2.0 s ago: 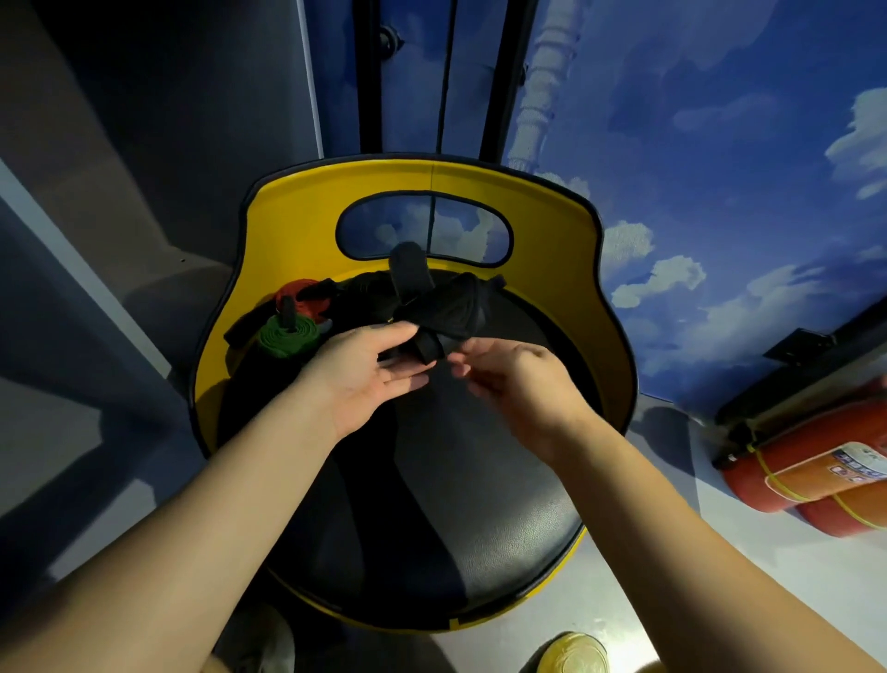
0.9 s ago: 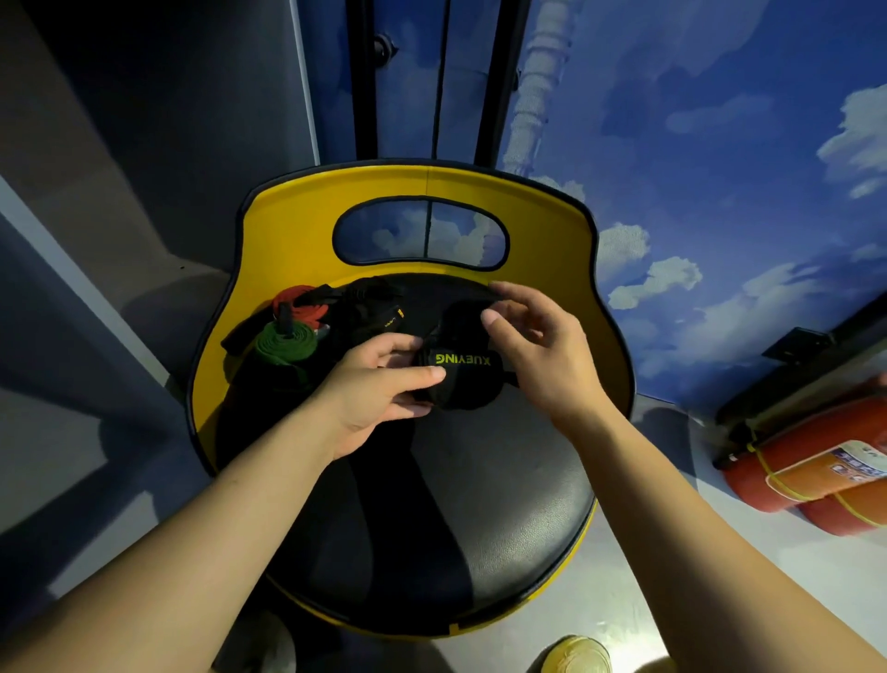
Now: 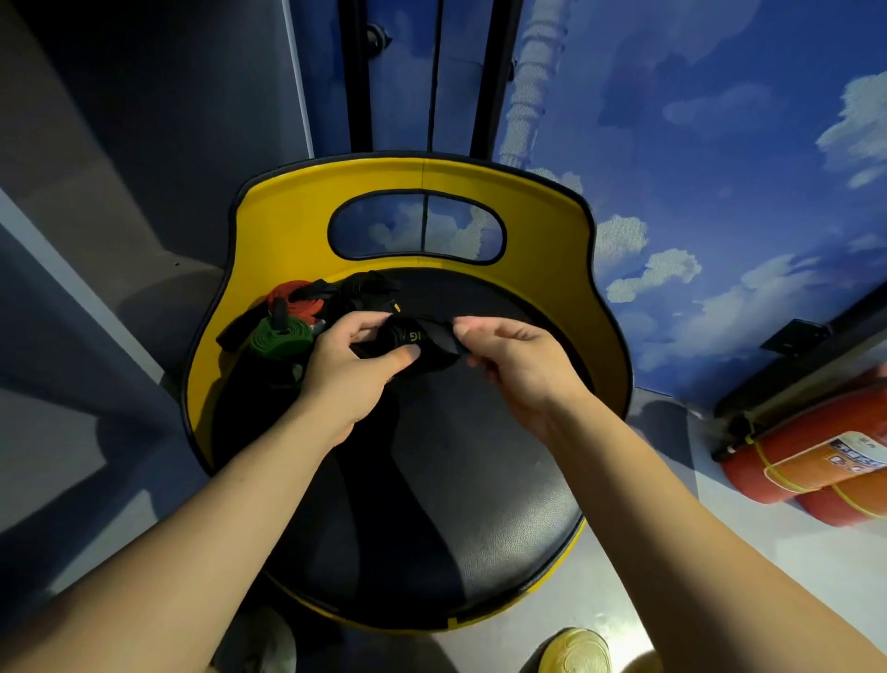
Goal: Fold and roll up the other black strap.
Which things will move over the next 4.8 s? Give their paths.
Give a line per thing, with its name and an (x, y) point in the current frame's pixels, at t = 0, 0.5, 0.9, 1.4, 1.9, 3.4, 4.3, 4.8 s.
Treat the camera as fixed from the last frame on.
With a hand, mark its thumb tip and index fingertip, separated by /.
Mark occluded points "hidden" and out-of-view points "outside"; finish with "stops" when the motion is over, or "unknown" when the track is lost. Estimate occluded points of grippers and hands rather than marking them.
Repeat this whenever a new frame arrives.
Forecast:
black rolled strap with yellow lettering: (416, 343) (425, 329) (430, 326) (442, 331) (445, 331) (441, 414) (446, 413) (436, 358)
left hand: (427, 339)/(400, 310) (404, 329)/(391, 307) (410, 327)/(412, 317) (441, 336)/(437, 327) (426, 326)/(427, 324) (431, 449)/(423, 398) (432, 448)/(421, 403) (414, 376)/(405, 350)
right hand: (459, 325)/(454, 327) (444, 341)/(485, 340) (448, 324)/(478, 325) (452, 324)/(451, 338) (446, 335)/(445, 330) (441, 454)/(455, 401) (452, 448)/(466, 406) (439, 387)/(450, 352)

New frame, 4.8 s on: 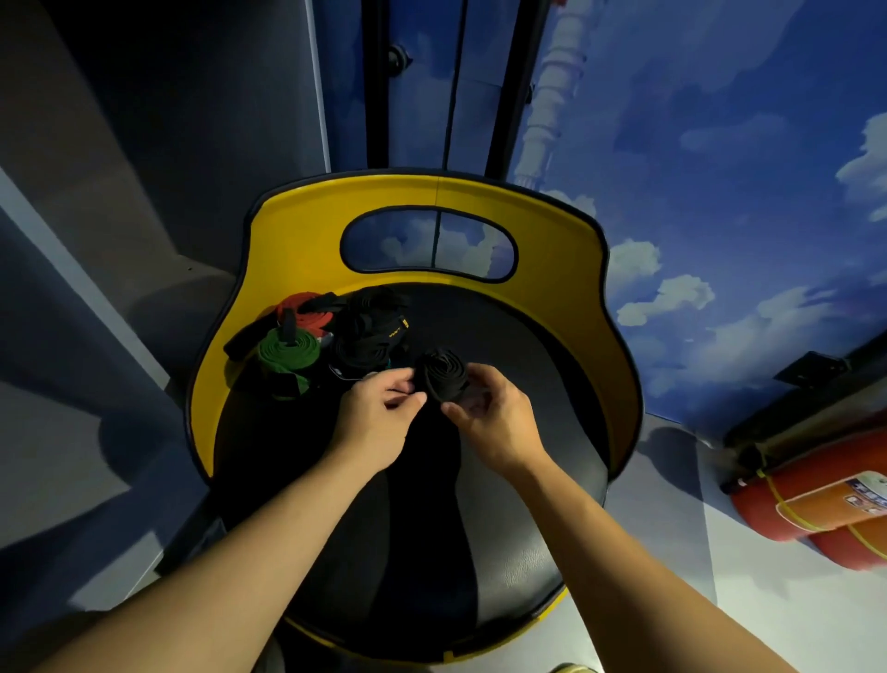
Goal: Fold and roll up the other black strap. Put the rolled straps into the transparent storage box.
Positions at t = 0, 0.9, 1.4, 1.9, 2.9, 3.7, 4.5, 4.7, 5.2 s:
black rolled strap with yellow lettering: (442, 376) (425, 340) stops
left hand: (419, 395)/(412, 367) (431, 385)/(403, 344) (428, 386)/(406, 349) (428, 381)/(426, 357) (393, 300)/(335, 177) unknown
right hand: (444, 407)/(457, 371) (429, 353)/(438, 328) (436, 361)/(440, 331) (452, 360)/(461, 337) (488, 304)/(541, 184) unknown

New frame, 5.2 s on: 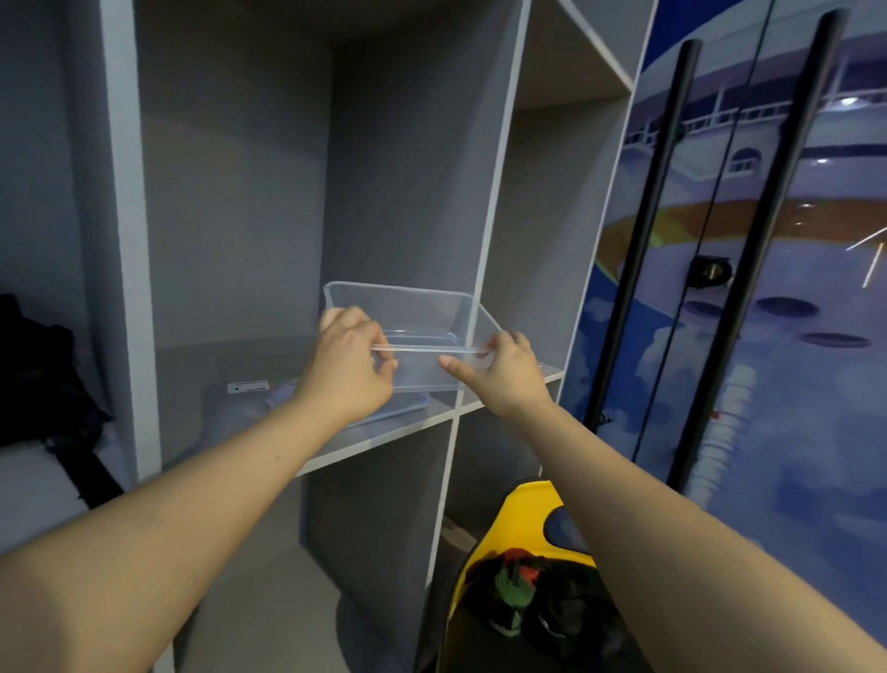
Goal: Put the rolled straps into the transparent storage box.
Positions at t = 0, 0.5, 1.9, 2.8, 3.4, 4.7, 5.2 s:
transparent storage box: (413, 337) (527, 376) outside outside stops
green rolled strap: (511, 594) (511, 594) (511, 594) (511, 594) (511, 594) (521, 576) (580, 602)
left hand: (384, 363)/(382, 362) (515, 395)/(496, 380) (583, 629)/(578, 643) (556, 637)/(557, 659) (538, 597)/(534, 587) (501, 546)/(503, 554) (561, 566)/(565, 571)
right hand: (442, 358)/(479, 354) (569, 403)/(617, 400) outside outside (605, 645)/(613, 630) (511, 591)/(536, 567) (574, 618)/(601, 584)

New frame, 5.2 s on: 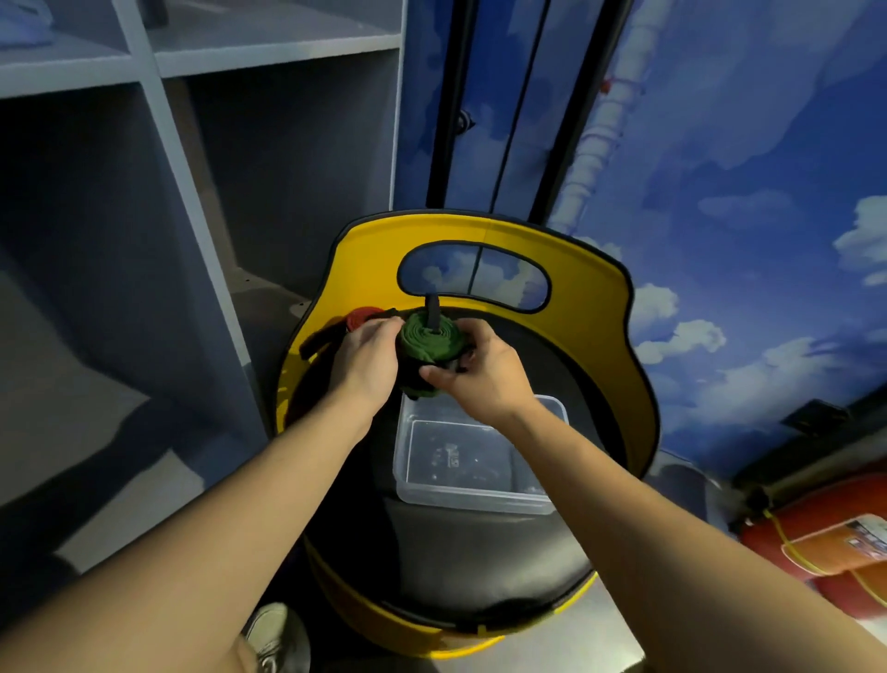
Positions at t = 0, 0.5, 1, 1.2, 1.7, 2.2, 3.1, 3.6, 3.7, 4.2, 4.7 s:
green rolled strap: (430, 350) (452, 410) (437, 409) (438, 409) (435, 406) (435, 408) (435, 404) (435, 405) (435, 405) (432, 409) (453, 423)
red rolled strap: (364, 319) (364, 319) (364, 319) (364, 319) (364, 319) (364, 319) (368, 336) (362, 332) (365, 330) (409, 331) (461, 356)
left hand: (399, 314)/(410, 319) (405, 396)/(425, 391) (417, 416)/(406, 380) (428, 426)/(405, 378) (431, 415)/(409, 376) (405, 377)/(389, 363) (383, 363)/(367, 348) (382, 348)/(348, 333) (383, 340)/(341, 328) (427, 336)/(372, 316) (488, 367)/(433, 339)
right hand: (423, 368)/(457, 323) (447, 430)/(468, 380) (433, 433)/(454, 384) (432, 437)/(454, 392) (445, 432)/(450, 393) (445, 433)/(450, 399) (445, 430)/(449, 399) (446, 430)/(449, 399) (446, 430)/(450, 399) (444, 432)/(452, 396) (511, 394)/(508, 360)

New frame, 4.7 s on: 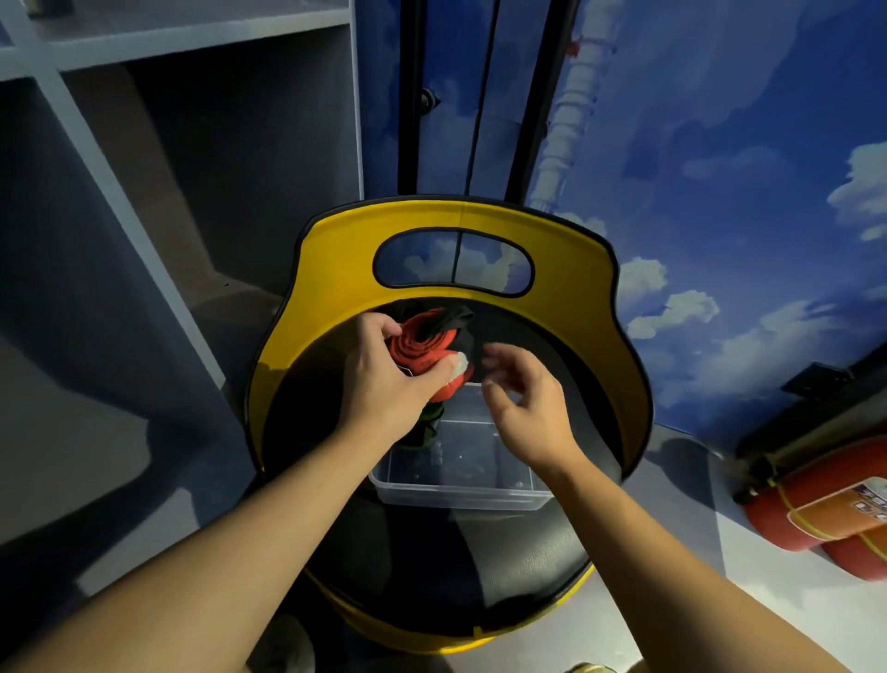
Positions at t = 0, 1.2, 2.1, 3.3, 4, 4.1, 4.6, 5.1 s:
green rolled strap: (420, 427) (420, 427) (420, 427) (420, 427) (420, 427) (420, 427) (420, 427) (419, 408)
red rolled strap: (430, 352) (498, 365) (506, 362) (504, 347) (484, 348) (485, 356) (486, 392) (482, 419)
left hand: (462, 361)/(401, 336) (459, 372)/(457, 319) (437, 348)/(442, 342) (476, 361)/(480, 338) (486, 355)/(477, 323) (486, 369)/(471, 328) (468, 421)/(467, 359) (435, 429)/(421, 369)
right hand: (490, 386)/(484, 351) (490, 400)/(499, 350) (502, 389)/(502, 348) (489, 358)/(520, 340) (495, 360)/(493, 349) (491, 367)/(499, 355) (488, 424)/(484, 377) (471, 451)/(484, 392)

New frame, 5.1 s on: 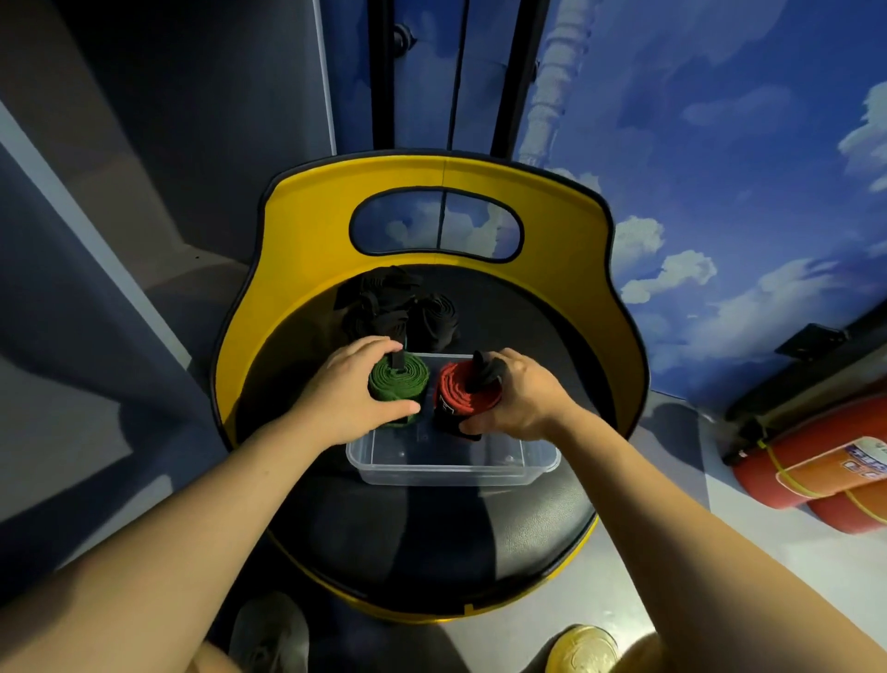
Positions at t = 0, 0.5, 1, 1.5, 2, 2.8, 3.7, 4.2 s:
red rolled strap: (468, 393) (457, 384) (456, 384) (455, 389) (455, 389) (452, 386) (450, 386) (463, 394)
black rolled strap with yellow tag: (391, 289) (391, 289) (391, 289) (391, 289) (391, 289) (403, 289) (395, 210) (431, 343)
left hand: (418, 405)/(402, 342) (412, 402)/(400, 350) (411, 406)/(400, 348) (414, 412)/(399, 354) (407, 310)/(381, 297) (403, 316)/(374, 277) (421, 237)/(375, 176) (452, 377)/(428, 291)
right hand: (457, 428)/(471, 365) (452, 414)/(472, 358) (453, 414)/(473, 354) (450, 417)/(469, 369) (453, 419)/(469, 368) (448, 414)/(462, 363) (448, 415)/(471, 370) (462, 415)/(463, 381)

